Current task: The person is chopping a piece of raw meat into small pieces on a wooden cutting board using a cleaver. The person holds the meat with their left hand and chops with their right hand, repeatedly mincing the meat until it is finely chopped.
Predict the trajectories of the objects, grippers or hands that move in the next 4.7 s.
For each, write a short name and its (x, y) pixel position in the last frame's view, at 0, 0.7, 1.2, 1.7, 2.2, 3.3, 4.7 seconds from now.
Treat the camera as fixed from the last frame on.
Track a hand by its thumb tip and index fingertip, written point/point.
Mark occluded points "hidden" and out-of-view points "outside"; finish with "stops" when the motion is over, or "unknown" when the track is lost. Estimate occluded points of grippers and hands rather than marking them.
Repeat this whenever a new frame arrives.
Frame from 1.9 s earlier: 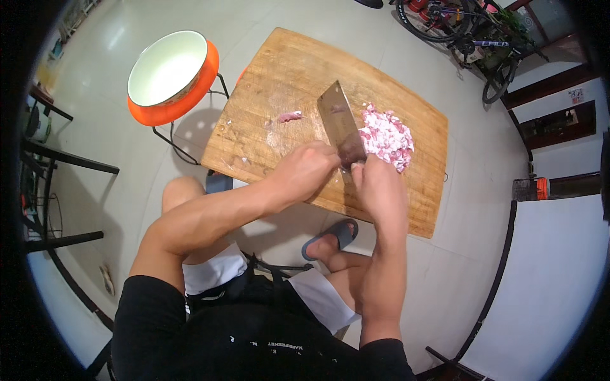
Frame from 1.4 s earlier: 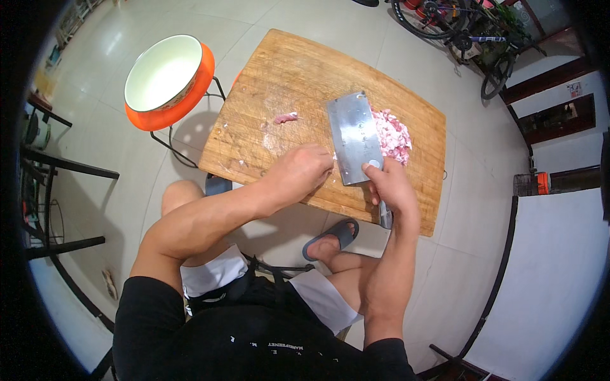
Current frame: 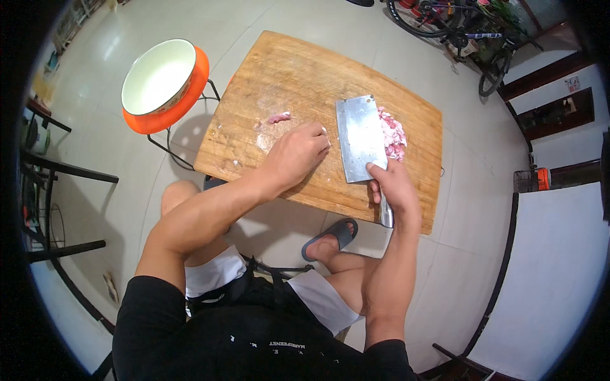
steel cleaver: (361, 139) (343, 148) (330, 126) (338, 119) (327, 109) (340, 149) (338, 124)
small piece of raw meat: (326, 136) (326, 146) (326, 153) hidden hidden hidden hidden
left hand: (326, 151)/(324, 148) (321, 154)/(320, 150) (319, 156)/(318, 153) (322, 162)/(322, 157) (324, 169)/(322, 166) (319, 160)/(319, 156) (323, 172)/(321, 169)
right hand: (367, 165)/(367, 173) (363, 188)/(371, 190) (350, 169)/(363, 174) (351, 149)/(360, 158) (343, 144)/(353, 152) (359, 189)/(368, 192) (349, 153)/(355, 162)

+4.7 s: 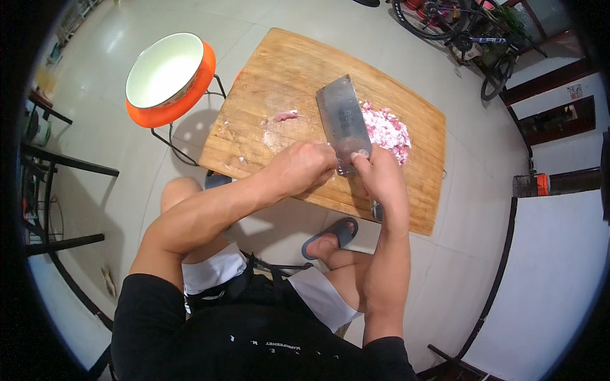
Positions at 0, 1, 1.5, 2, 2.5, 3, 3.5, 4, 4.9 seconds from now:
steel cleaver: (344, 124) (360, 151) (353, 143) (373, 126) (344, 151) (342, 145) (364, 137) (357, 143) (353, 149)
small piece of raw meat: hidden (343, 150) (338, 150) (333, 153) (331, 146) (328, 139) (325, 133) (325, 141) (324, 157)
left hand: (328, 171)/(326, 168) (332, 164)/(336, 158) (328, 157)/(329, 153) (322, 163)/(322, 159) (320, 163)/(319, 159) (321, 150)/(318, 148) (323, 154)/(324, 150) stops
right hand: (354, 152)/(359, 162) (372, 185)/(380, 190) (368, 177)/(378, 183) (380, 157)/(376, 163) (361, 192)/(369, 197) (355, 186)/(367, 193) (369, 163)/(368, 170) (369, 183)/(374, 186) (366, 187)/(373, 195)

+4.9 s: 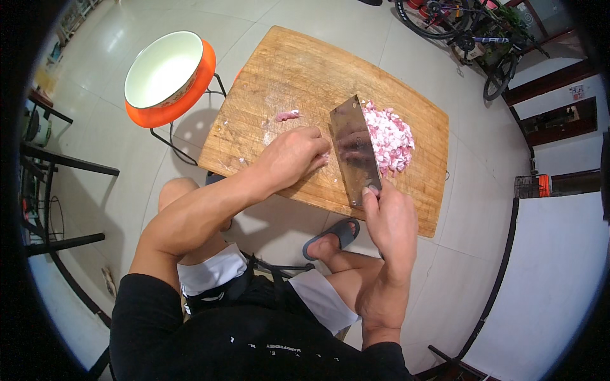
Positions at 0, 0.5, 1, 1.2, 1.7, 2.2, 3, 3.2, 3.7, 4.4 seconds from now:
steel cleaver: (356, 150) (343, 154) (344, 153) (334, 122) (332, 114) (338, 135) (345, 126) (370, 135) (358, 133) (340, 142)
right hand: (369, 188)/(376, 197) (359, 194)/(368, 204) (355, 192)/(365, 202) (345, 167)/(357, 174) (342, 154)/(349, 166) (346, 171)/(357, 188) (353, 157)/(355, 171) (377, 163)/(374, 170) (370, 171)/(376, 177) (358, 180)/(364, 189)

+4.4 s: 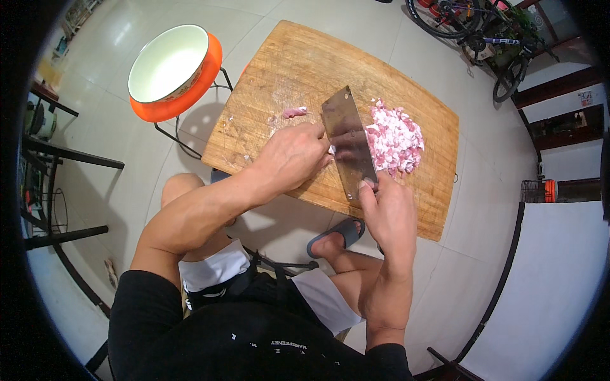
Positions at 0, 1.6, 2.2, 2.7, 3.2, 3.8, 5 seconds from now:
steel cleaver: (349, 141) (342, 127) (367, 125) (405, 141) (384, 138) (381, 136) (354, 129)
strip of raw meat: (295, 112) (295, 112) (295, 112) (295, 112) (295, 112) (331, 144) hidden
left hand: (327, 159)/(318, 150) (327, 149)/(323, 143) (338, 149)/(332, 146) (352, 165)/(352, 158) (324, 156)/(326, 146) (329, 147)/(327, 139) (321, 155)/(323, 150)
right hand: (366, 181)/(372, 190) (350, 165)/(358, 173) (376, 153)/(375, 159) (409, 169)/(407, 175) (394, 175)/(393, 181) (389, 173)/(387, 172) (375, 174)/(380, 175)

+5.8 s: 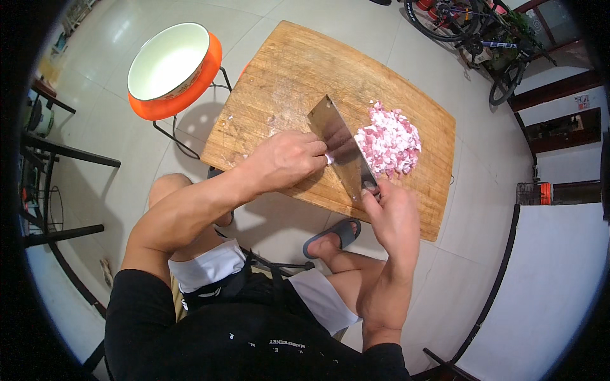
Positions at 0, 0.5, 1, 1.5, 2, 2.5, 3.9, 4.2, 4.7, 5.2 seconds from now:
steel cleaver: (341, 146) (334, 136) (357, 165) (378, 142) (359, 141) (349, 150) (371, 133) (355, 133) (332, 119) (336, 120)
left hand: (311, 167)/(318, 160) (315, 166)/(320, 160) (316, 160)/(317, 156) (312, 151)/(310, 144) (322, 150)/(314, 145) (323, 156)/(322, 153) (324, 152)/(317, 148) (324, 153)/(317, 151) stops
right hand: (367, 191)/(375, 198) (358, 180)/(368, 188) (377, 206)/(384, 214) (389, 189)/(395, 197) (374, 186)/(381, 194) (368, 194)/(376, 206) (379, 166)/(378, 170) (373, 176)/(377, 173) (350, 164)/(359, 170) (353, 166)/(362, 171)

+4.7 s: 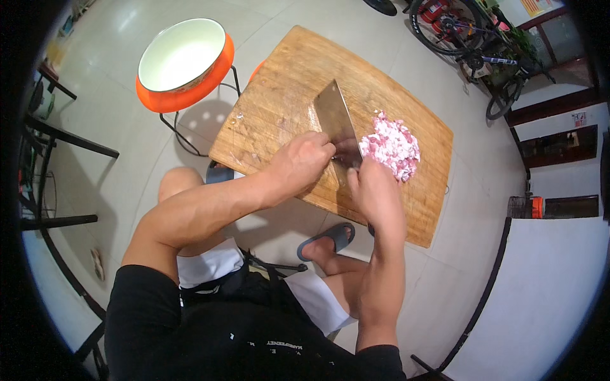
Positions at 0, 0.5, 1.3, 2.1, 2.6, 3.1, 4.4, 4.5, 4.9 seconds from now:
steel cleaver: (337, 125) (340, 126) (345, 149) (343, 147) (377, 143) (355, 150) (352, 136) (368, 141) (373, 141)
right hand: (352, 169)/(360, 175) (354, 171)/(362, 176) (365, 193)/(372, 195) (358, 187)/(370, 193) (380, 174)/(380, 179) (370, 194)/(373, 189) (361, 169)/(359, 177) (373, 173)/(371, 179) (381, 183)/(385, 185)

